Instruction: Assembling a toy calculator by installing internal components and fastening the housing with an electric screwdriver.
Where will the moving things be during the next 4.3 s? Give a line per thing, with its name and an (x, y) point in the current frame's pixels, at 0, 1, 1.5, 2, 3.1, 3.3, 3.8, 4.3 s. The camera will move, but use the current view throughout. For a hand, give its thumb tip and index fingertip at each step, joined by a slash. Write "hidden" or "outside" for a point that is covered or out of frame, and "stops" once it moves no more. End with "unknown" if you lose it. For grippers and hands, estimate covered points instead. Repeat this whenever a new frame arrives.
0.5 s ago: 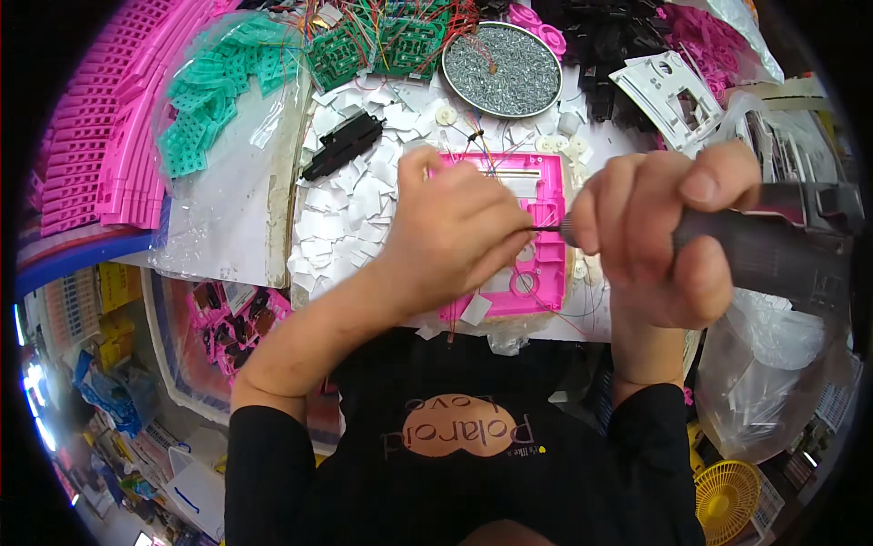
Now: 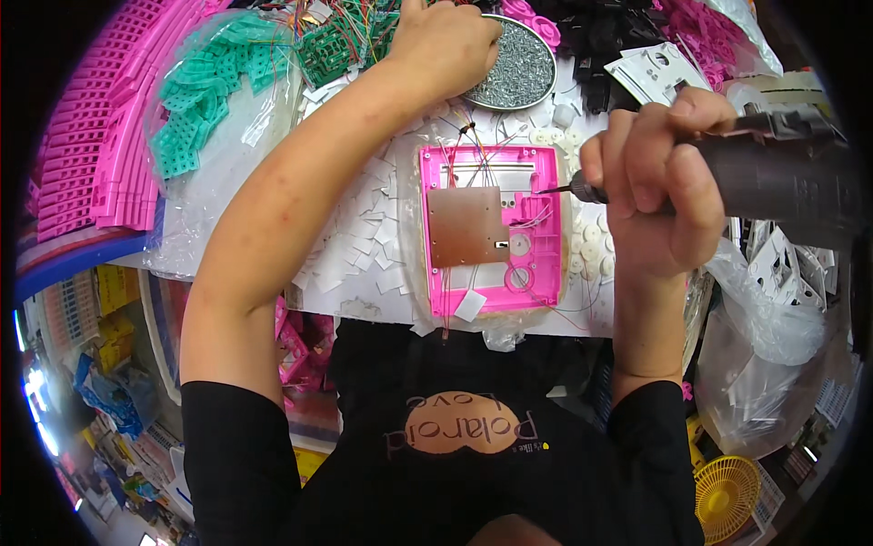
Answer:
dark gray electric screwdriver: (750, 180) (663, 167) (662, 273) (624, 303) (588, 210) (564, 166) (633, 132) (762, 146)
left hand: (491, 48)/(478, 47) (465, 268)/(456, 258) (466, 266)/(461, 257) (456, 261)/(442, 260) (431, 241)/(418, 208) (413, 253)/(398, 230) (437, 326)/(424, 322) (452, 312)/(462, 300)
right hand: (695, 168)/(673, 86) (512, 173)/(531, 145) (595, 281)/(576, 173) (524, 313)/(537, 224) (460, 221)/(471, 160) (413, 202)/(442, 169) (490, 183)/(505, 49) (634, 254)/(706, 213)

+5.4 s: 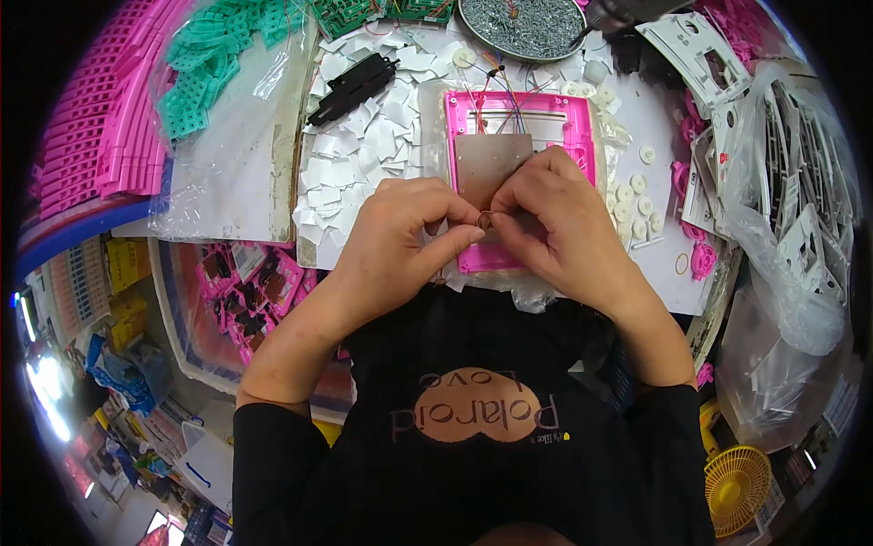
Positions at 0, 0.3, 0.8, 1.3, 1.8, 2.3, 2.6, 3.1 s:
small wired buzzer disc with white adhesive pad: (484, 220) (486, 219) (488, 217) (488, 218) (502, 224) (486, 234) (485, 235) hidden
left hand: (472, 236)/(468, 225) (472, 235)/(467, 225) (465, 236)/(466, 222) (466, 231)/(464, 222) (488, 232)/(485, 224) (481, 227)/(482, 211) (478, 227)/(481, 215) (481, 230)/(482, 221)
right hand: (506, 221)/(508, 212) (507, 218)/(509, 209) (507, 218)/(512, 209) (506, 219)/(512, 210) (514, 241)/(514, 219) (513, 253)/(501, 234) (511, 255)/(502, 240) (512, 260)/(502, 241)

